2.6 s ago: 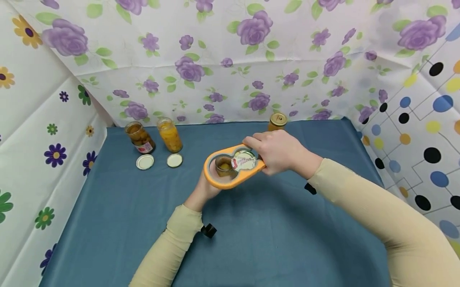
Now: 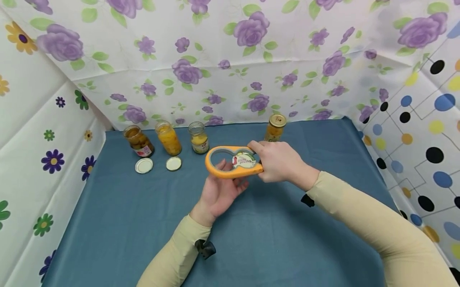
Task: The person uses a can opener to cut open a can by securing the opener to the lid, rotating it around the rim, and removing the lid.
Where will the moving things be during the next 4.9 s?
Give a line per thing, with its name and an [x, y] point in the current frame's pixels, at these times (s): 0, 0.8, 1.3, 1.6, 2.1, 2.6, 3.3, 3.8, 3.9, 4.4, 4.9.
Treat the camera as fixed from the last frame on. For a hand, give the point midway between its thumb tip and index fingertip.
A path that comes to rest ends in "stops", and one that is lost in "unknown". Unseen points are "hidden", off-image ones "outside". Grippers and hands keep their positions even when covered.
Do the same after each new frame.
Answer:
orange jar opener: [236, 162] [231, 168] [228, 170] [229, 169] [228, 173] [231, 173] [240, 165] [243, 166] [243, 166] [245, 168] [244, 171]
white jar lid with printed top: [244, 160] [239, 166] [237, 168] [237, 167] [237, 172] [240, 171] [228, 181] [204, 166] stops
left hand: [231, 160] [233, 161] [233, 163] [231, 163] [233, 166] [236, 166] [237, 181] [208, 165] [205, 163] stops
right hand: [251, 159] [240, 162] [238, 162] [237, 162] [240, 163] [243, 162] [251, 162] [254, 164] [254, 165] stops

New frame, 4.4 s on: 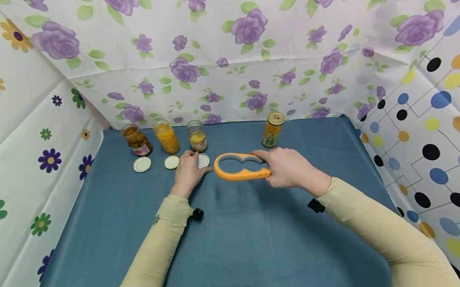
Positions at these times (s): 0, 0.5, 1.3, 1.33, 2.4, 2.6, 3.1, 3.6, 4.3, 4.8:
orange jar opener: [244, 167] [242, 169] [246, 170] [246, 170] [267, 160] [271, 160] [277, 155] [285, 152] [287, 150] [289, 150]
left hand: [203, 160] [203, 160] [201, 161] [201, 160] [209, 148] [217, 146] [234, 137] [243, 134] [255, 133] [264, 132]
right hand: [255, 164] [255, 166] [258, 167] [259, 167] [277, 161] [281, 159] [288, 156] [295, 152] stops

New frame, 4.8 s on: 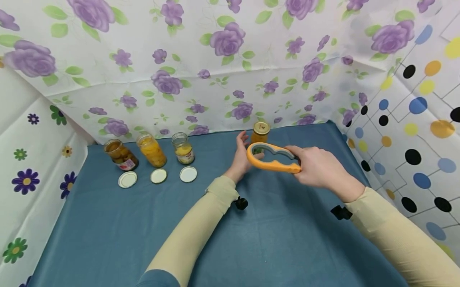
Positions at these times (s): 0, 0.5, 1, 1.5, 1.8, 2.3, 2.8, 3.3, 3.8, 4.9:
orange jar opener: [275, 159] [272, 158] [275, 158] [277, 158] [276, 156] [271, 151] [253, 151] [239, 156] [234, 160] [228, 163]
tall glass jar with green label: [259, 138] [258, 138] [259, 138] [259, 138] [258, 138] [242, 152] [231, 170] [232, 174] [236, 177] [233, 178]
gold jar lid with white underside: [261, 128] [261, 127] [261, 127] [261, 127] [260, 128] [243, 141] [231, 158] [233, 162] stops
left hand: [251, 141] [259, 137] [258, 139] [258, 138] [258, 138] [247, 151] [236, 166] [236, 169] [241, 173] [239, 173]
right hand: [284, 159] [282, 158] [285, 159] [287, 159] [286, 158] [280, 152] [264, 151] [251, 155] [248, 157] [242, 162]

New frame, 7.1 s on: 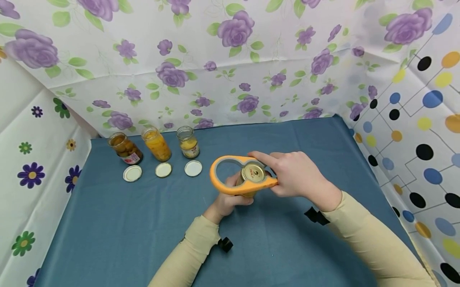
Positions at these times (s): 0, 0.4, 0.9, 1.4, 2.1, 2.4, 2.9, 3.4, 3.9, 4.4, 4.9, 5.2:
orange jar opener: [244, 175] [248, 171] [252, 165] [255, 164] [259, 164] [262, 164] [261, 164] [261, 164] [260, 165] [261, 165] [259, 164] [257, 165]
tall glass jar with green label: [247, 187] [245, 179] [241, 177] [240, 175] [234, 155] [230, 148] [227, 139] [224, 134] stops
gold jar lid with white underside: [253, 174] [256, 171] [260, 166] [263, 166] [267, 165] [269, 166] [269, 166] [269, 166] [268, 166] [268, 166] [266, 166] [264, 168]
left hand: [253, 186] [250, 182] [247, 180] [246, 178] [237, 156] [233, 149] [230, 138] [227, 135] [226, 135] [224, 134] [219, 139] [214, 142]
right hand: [257, 166] [260, 164] [260, 162] [263, 162] [270, 162] [271, 162] [270, 163] [271, 163] [270, 163] [271, 163] [270, 163] [267, 164]

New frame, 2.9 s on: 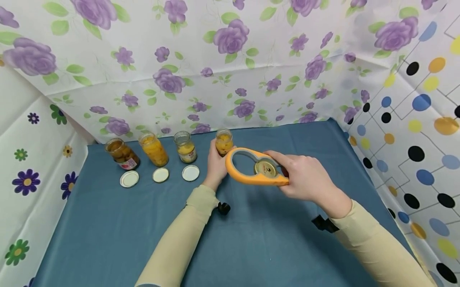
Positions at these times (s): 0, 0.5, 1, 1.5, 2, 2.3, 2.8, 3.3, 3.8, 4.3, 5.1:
orange jar opener: [258, 167] [258, 168] [257, 168] [258, 168] [256, 167] [254, 168] [246, 174] [242, 180] [240, 185] [240, 187] [239, 189]
gold jar lid with white underside: [265, 169] [265, 169] [264, 170] [265, 169] [263, 169] [261, 171] [253, 175] [250, 180] [248, 183] stops
left hand: [227, 142] [224, 139] [223, 139] [221, 138] [216, 143] [211, 146] [227, 162] [239, 173] [241, 177] stops
right hand: [267, 166] [268, 166] [267, 166] [267, 166] [266, 166] [263, 167] [255, 171] [254, 173] [252, 175] stops

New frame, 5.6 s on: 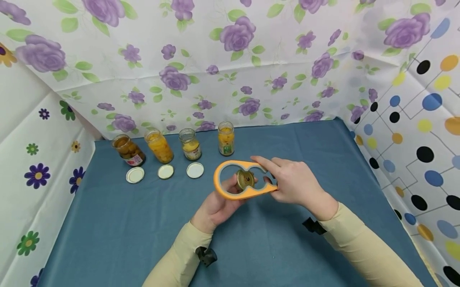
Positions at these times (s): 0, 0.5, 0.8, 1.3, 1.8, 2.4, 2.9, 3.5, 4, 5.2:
orange jar opener: [246, 179] [247, 179] [248, 178] [255, 172] [262, 168] [260, 169] [261, 169] [260, 170] [259, 172] [287, 168]
gold jar lid with white underside: [245, 179] [238, 176] [237, 174] [235, 170] [231, 170] stops
left hand: [241, 173] [234, 169] [232, 167] [228, 162] [234, 167] [231, 162] stops
right hand: [256, 168] [257, 167] [258, 167] [264, 167] [270, 166] [269, 167] [269, 169] [269, 170] [266, 173] [292, 172]

